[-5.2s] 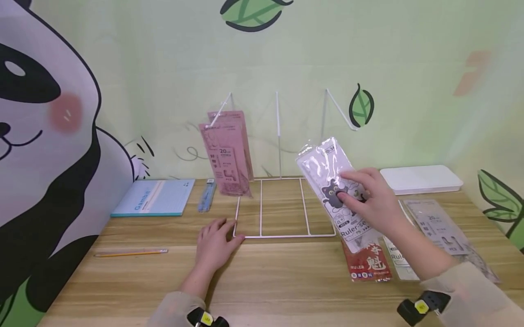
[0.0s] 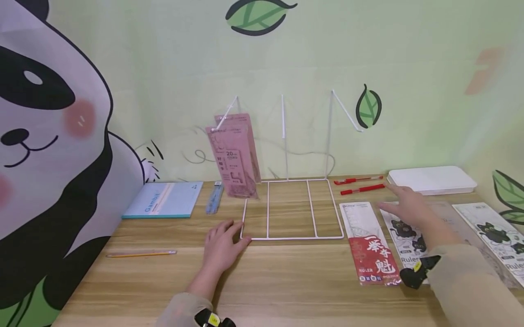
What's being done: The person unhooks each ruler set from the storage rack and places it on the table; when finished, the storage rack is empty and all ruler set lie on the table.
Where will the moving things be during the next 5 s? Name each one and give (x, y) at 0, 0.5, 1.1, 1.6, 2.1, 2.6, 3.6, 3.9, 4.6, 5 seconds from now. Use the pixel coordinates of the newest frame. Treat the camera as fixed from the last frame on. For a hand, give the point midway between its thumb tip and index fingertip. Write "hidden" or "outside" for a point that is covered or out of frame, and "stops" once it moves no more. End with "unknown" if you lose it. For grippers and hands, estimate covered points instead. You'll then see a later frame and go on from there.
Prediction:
pink ruler set packet: (233, 163) (233, 163) (233, 163) (233, 163) (232, 162) (239, 163) (255, 163) (256, 163) (254, 167) (261, 171)
right hand: (367, 191) (327, 188) (278, 178) (252, 174) (241, 174) (251, 170) (263, 160) (264, 159) (264, 164) (270, 168)

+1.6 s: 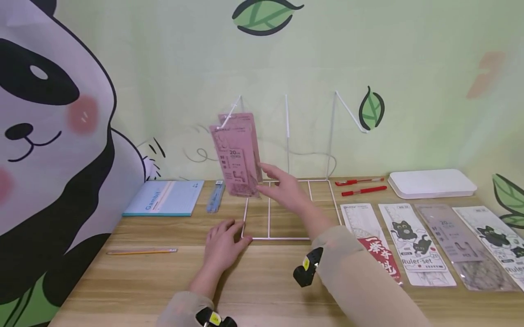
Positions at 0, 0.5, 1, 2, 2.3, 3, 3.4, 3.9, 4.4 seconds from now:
pink ruler set packet: (236, 163) (235, 161) (242, 162) (257, 162) (259, 162) (257, 167) (264, 170) (297, 203) (298, 233)
right hand: (255, 173) (243, 173) (253, 170) (266, 160) (267, 158) (267, 163) (273, 168) (296, 192) (293, 220)

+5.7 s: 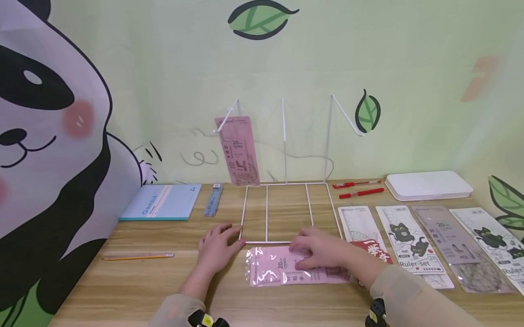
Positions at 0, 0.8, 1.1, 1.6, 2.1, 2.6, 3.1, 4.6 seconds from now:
pink ruler set packet: (238, 151) (238, 151) (238, 151) (238, 151) (237, 152) (257, 146) (257, 155) (255, 170)
right hand: (287, 252) (264, 187) (256, 174) (244, 161) (242, 160) (257, 147) (257, 148) (257, 160)

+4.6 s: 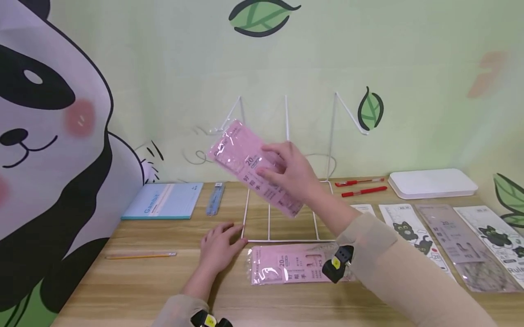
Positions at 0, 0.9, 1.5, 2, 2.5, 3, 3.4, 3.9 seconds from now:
pink ruler set packet: (257, 169) (267, 181) (304, 203) (314, 248) (314, 277) (312, 302) (309, 310) (309, 312)
right hand: (259, 159) (268, 171) (293, 190) (295, 231) (295, 259) (293, 282) (292, 293) (294, 288)

